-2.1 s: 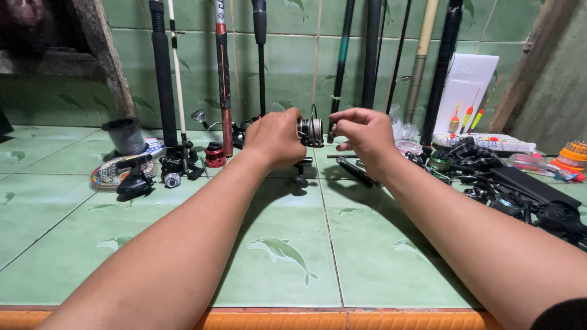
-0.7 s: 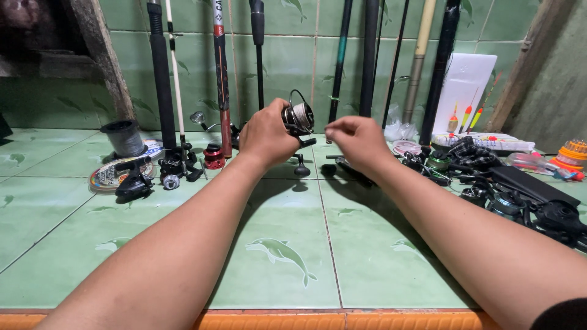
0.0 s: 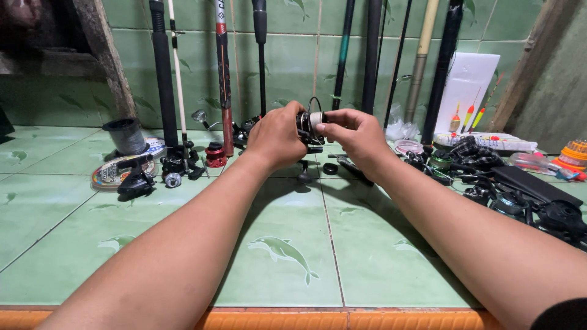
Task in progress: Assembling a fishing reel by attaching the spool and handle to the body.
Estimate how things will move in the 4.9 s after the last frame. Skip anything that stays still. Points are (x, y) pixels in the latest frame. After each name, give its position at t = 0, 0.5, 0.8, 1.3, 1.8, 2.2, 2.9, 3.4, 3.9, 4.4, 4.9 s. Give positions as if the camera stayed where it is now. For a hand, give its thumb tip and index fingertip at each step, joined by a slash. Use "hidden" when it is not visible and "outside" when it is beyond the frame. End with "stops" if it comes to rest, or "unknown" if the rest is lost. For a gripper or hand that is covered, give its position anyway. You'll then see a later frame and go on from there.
black spinning reel body: (302, 128) (293, 125) (288, 121) (285, 117) (276, 113) (276, 112) (309, 124) (311, 124) (302, 124) (283, 125) (281, 134)
reel spool with pale line: (315, 122) (325, 116) (338, 111) (346, 118) (320, 138) (310, 163) (313, 159) stops
left hand: (292, 138)/(300, 117) (286, 136)/(291, 113) (285, 134)/(285, 113) (286, 126)/(286, 107) (276, 123)/(273, 103) (276, 126)/(275, 105) (298, 133)/(310, 103) (300, 135)/(312, 107) (290, 133)/(302, 106) (275, 137)/(278, 120) (288, 162)/(284, 125)
right hand: (318, 128)/(322, 116) (335, 114)/(336, 109) (355, 107)/(341, 118) (354, 116)/(336, 123) (330, 128)/(329, 127) (312, 165)/(310, 147) (321, 130)/(321, 113) (318, 131)/(321, 117) (321, 133)/(323, 119) stops

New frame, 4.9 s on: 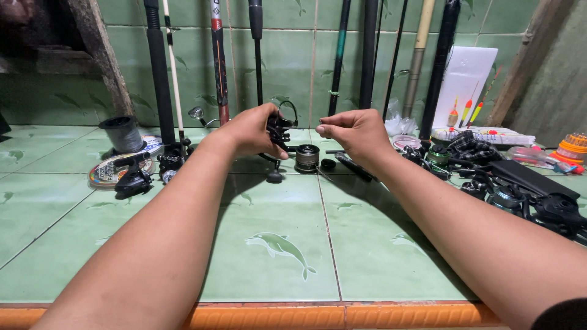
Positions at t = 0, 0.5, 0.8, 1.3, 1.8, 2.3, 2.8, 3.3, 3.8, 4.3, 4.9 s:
black spinning reel body: (277, 131) (270, 142) (271, 145) (266, 140) stops
reel spool with pale line: (307, 158) (307, 158) (307, 158) (307, 158) (307, 158) (307, 158) (307, 158) (307, 158) (320, 157) (324, 160) (324, 160)
left hand: (285, 160)/(281, 122) (274, 160)/(274, 140) (280, 161)/(274, 139) (296, 96)/(297, 93) (311, 116)/(318, 118) (315, 116)/(310, 118) (277, 81)/(277, 87) (276, 85)/(280, 85) (301, 104)/(309, 106) (314, 142)/(315, 150) (314, 148)/(318, 155)
right hand: (321, 132)/(321, 118) (319, 135)/(319, 122) (320, 136)/(318, 123) (326, 130)/(322, 117) (323, 118)/(318, 109) (319, 117)/(315, 110) (332, 110)/(330, 111) (324, 128)/(320, 125) (323, 131)/(321, 133) (341, 124)/(337, 127) (337, 128)/(335, 130)

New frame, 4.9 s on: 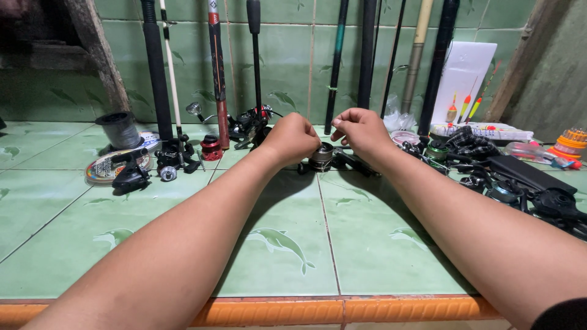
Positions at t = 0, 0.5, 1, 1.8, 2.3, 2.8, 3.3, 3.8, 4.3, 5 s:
black drag knob cap: (338, 161) (338, 161) (338, 161) (338, 161) (338, 161) (338, 161) (338, 161) (334, 163) (321, 137) (320, 145)
left hand: (312, 144)/(315, 151) (311, 144)/(318, 148) (310, 144)/(319, 150) (321, 160)/(316, 147) (323, 160)/(316, 146) (323, 161)/(318, 148) (322, 161)/(316, 145) (317, 162)/(307, 143) (319, 161)/(312, 153) (321, 164)/(308, 166)
right hand: (335, 123)/(332, 126) (335, 125)/(331, 127) (335, 124)/(332, 128) (327, 145)/(324, 144) (328, 147)/(327, 149) (328, 144)/(324, 148) (341, 131)/(330, 138) (340, 168)/(336, 156) (324, 144)/(322, 129) (330, 155)/(323, 139)

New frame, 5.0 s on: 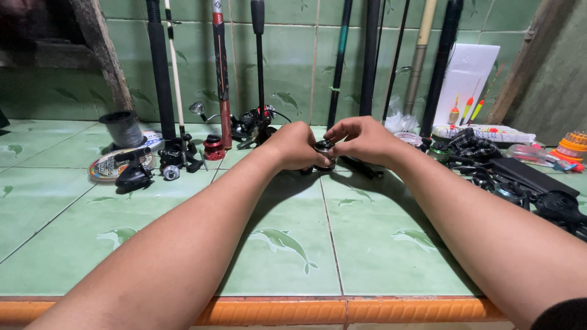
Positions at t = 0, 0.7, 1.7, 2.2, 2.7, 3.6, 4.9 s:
black spinning reel body: (266, 134) (266, 134) (266, 134) (266, 134) (266, 134) (266, 134) (275, 143)
reel spool with pale line: (325, 157) (307, 95) (108, 201) stops
black drag knob cap: (324, 145) (306, 77) (102, 185) stops
left hand: (324, 164)/(311, 166) (305, 98)/(296, 102) (77, 195)/(75, 190) (101, 180)/(87, 182) (109, 173)/(95, 178) (190, 99)/(186, 105) (261, 108)/(269, 128)
right hand: (332, 155)/(325, 139) (315, 89)/(307, 71) (109, 198)/(106, 176) (152, 189)/(136, 186) (126, 215)/(126, 194) (259, 83)/(254, 77) (308, 145)/(304, 136)

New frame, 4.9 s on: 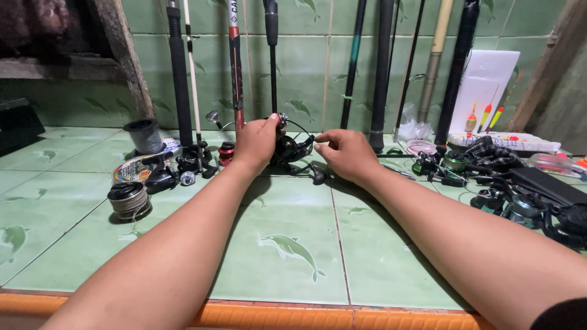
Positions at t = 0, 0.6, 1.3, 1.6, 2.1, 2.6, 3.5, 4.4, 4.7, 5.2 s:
black spinning reel body: (288, 149) (301, 152) (304, 150) (302, 152) (304, 151) (306, 151) (309, 148) (306, 148) (305, 150) (310, 149)
left hand: (275, 115)/(283, 134) (306, 131)/(303, 141) (292, 164)/(302, 128) (292, 171)/(299, 130) (298, 168)/(301, 137) (301, 168)/(301, 138) (310, 167)/(305, 145) (310, 162)/(309, 145) (296, 148)/(300, 133) (304, 160)/(307, 134)
right hand: (321, 151)/(317, 142) (322, 152)/(322, 144) (348, 147)/(335, 146) (352, 147)/(332, 149) (347, 144)/(332, 151) (348, 139)/(329, 135) (383, 133)/(373, 128) (362, 166)/(362, 163) stops

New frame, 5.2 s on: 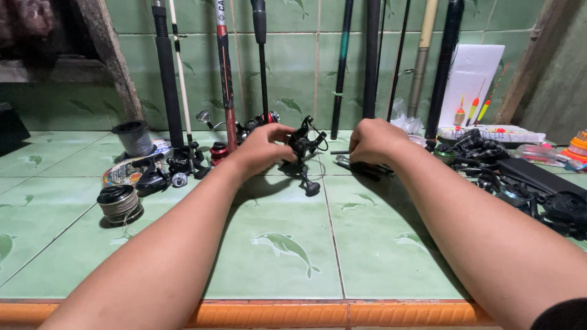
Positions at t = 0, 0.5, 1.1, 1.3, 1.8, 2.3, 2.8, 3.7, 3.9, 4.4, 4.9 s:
small silver wrench: (373, 168) (373, 168) (373, 168) (373, 168) (373, 168) (373, 168) (373, 168) (342, 135) (336, 132) (319, 133) (311, 139)
left hand: (296, 158)/(298, 132) (291, 137)/(294, 132) (304, 160)/(297, 141) (295, 160)/(288, 136) (283, 151)/(277, 139) (296, 165)/(292, 131) (311, 169)/(302, 138) (301, 168)/(294, 127) (306, 163)/(298, 124) (313, 165)/(304, 117) (312, 164)/(305, 120)
right hand: (354, 158)/(355, 158) (355, 160)/(356, 159) (339, 156)/(318, 135) (331, 158)/(325, 137) (321, 172)/(322, 163) (348, 147)/(335, 145) (360, 159)/(364, 160) (348, 141)/(357, 143) (343, 136)/(347, 136) (334, 133)/(331, 130) (326, 137)/(323, 139)

